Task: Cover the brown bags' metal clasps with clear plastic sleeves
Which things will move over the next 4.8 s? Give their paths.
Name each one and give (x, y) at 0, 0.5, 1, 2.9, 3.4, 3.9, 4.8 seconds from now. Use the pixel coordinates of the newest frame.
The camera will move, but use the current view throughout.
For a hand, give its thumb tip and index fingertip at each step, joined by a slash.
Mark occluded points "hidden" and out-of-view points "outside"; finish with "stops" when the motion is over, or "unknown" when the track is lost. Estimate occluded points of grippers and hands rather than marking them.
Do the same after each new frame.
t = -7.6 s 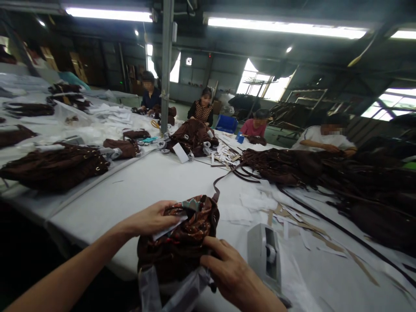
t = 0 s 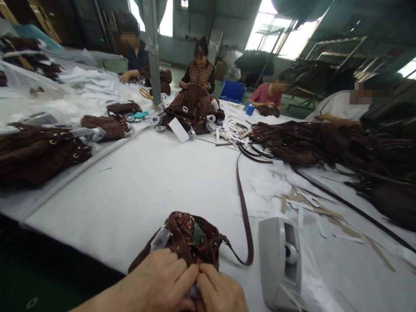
brown drawstring bag with plastic-sleeved strap: (181, 258) (185, 252) (175, 261) outside outside outside outside
left hand: (195, 302)/(198, 274) (183, 277)/(186, 268) (178, 233)/(179, 240) unknown
right hand: (201, 281)/(194, 284) (192, 284)/(189, 259) (216, 248)/(205, 247) outside outside outside outside

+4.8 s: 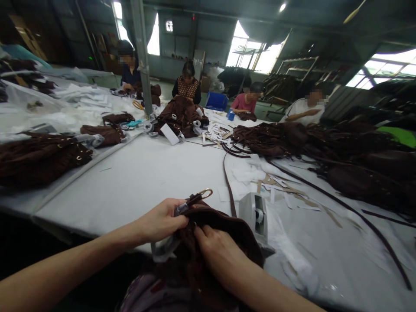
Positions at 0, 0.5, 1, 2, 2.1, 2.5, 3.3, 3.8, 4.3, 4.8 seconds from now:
brown drawstring bag with plastic-sleeved strap: (205, 251) (188, 243) (173, 248) (188, 233) (187, 231) (186, 233) (188, 234) (182, 246) (181, 243) (182, 247)
left hand: (188, 224)/(203, 223) (171, 212)/(185, 205) (154, 217)/(169, 208) (165, 185)/(157, 188) (165, 175)/(161, 180) (161, 161)/(163, 169) (185, 180)/(185, 176) (182, 206)/(177, 214) (176, 206)/(176, 209) (176, 209)/(174, 222)

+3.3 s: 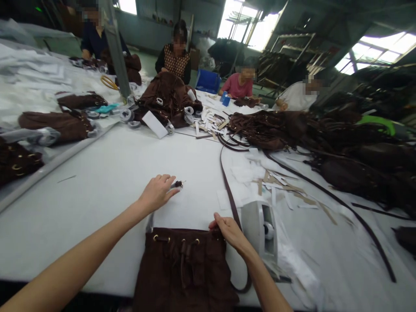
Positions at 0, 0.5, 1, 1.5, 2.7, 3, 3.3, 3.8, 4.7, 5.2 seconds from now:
brown drawstring bag with plastic-sleeved strap: (185, 270) (179, 287) (177, 290) (179, 290) (181, 292) (180, 293) (184, 289) (183, 285) (183, 291) (182, 289)
left hand: (178, 193)/(177, 185) (175, 231)/(169, 239) (168, 234)/(168, 234) (168, 238)/(167, 253) (187, 240)/(187, 254) (188, 241)/(187, 254) (193, 249)/(187, 259) (189, 257)/(183, 260) (178, 243)/(186, 253) (192, 251)/(191, 257)
right hand: (215, 212)/(209, 228) (205, 220)/(204, 237) (203, 224)/(205, 234) (180, 256)/(181, 261) (193, 269)/(190, 278) (197, 280)/(194, 291) (210, 248)/(205, 253) (200, 222)/(201, 230) (199, 220)/(199, 232) (190, 227)/(193, 236)

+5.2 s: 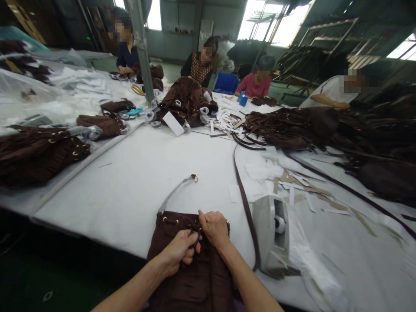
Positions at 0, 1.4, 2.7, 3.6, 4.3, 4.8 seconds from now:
brown drawstring bag with plastic-sleeved strap: (190, 263) (188, 259) (190, 246) (185, 286) (187, 275) (186, 271)
left hand: (201, 231)/(200, 237) (194, 223)/(198, 226) (191, 179)/(188, 185) (176, 214)/(181, 216) (201, 216)/(200, 220) (177, 212)/(177, 219)
right hand: (201, 213)/(203, 222) (192, 254)/(200, 267) unknown

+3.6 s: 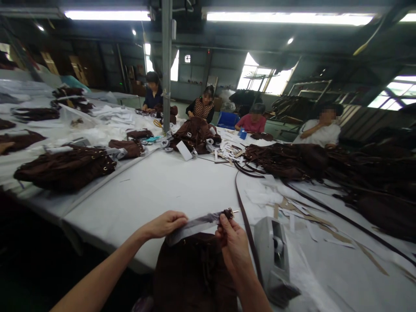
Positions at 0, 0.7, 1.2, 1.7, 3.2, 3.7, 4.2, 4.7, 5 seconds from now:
brown drawstring bag with plastic-sleeved strap: (194, 276) (196, 266) (194, 268) (191, 261) stops
left hand: (188, 218)/(190, 222) (208, 218)/(206, 225) (188, 217)/(186, 226) (190, 222)/(192, 220) (183, 217)/(185, 208) (181, 215)/(186, 216) (182, 217)/(183, 216) (180, 213)/(185, 221) (180, 214)/(186, 221)
right hand: (220, 215)/(220, 217) (216, 226)/(217, 209) (203, 212)/(203, 215) (201, 213)/(201, 213) (188, 226)/(190, 218) (182, 218)/(186, 215) (183, 210)/(185, 213) (184, 208)/(183, 206) (182, 218)/(183, 215)

